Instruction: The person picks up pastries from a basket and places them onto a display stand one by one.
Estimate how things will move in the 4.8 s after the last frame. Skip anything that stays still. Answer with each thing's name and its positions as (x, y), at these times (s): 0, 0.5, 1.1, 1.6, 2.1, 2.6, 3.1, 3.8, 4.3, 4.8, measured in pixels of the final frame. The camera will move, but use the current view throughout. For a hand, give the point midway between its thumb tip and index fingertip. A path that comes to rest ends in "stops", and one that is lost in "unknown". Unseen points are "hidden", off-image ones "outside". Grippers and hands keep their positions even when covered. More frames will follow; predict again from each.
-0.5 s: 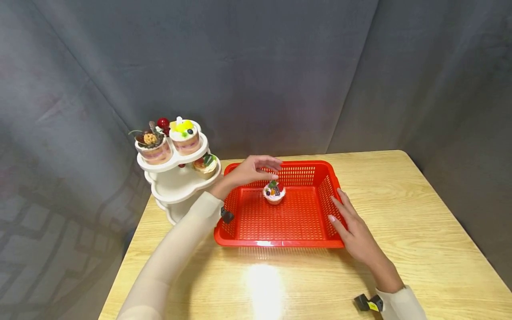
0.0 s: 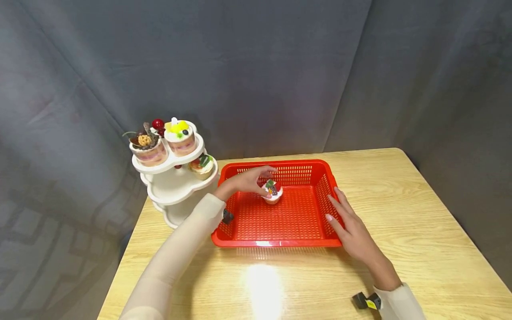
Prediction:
white cupcake with strawberry and berry topping: (272, 193) (272, 192) (273, 193) (275, 189) (276, 183) (274, 172) (267, 165) (251, 171) (230, 179) (207, 184)
left hand: (277, 184) (276, 190) (275, 194) (277, 193) (279, 187) (278, 175) (270, 167) (254, 173) (235, 180) (210, 186)

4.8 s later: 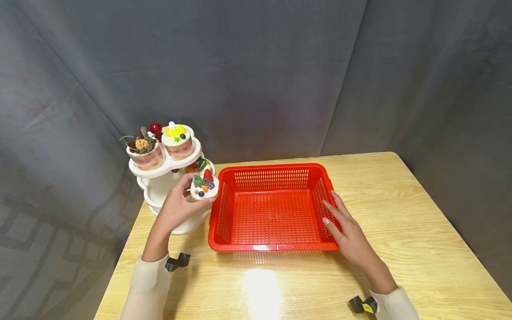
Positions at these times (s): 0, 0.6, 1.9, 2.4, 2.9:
white cupcake with strawberry and berry topping: (205, 188) (184, 192) (168, 185) stops
left hand: (208, 189) (186, 194) (167, 185) (165, 185) (162, 194)

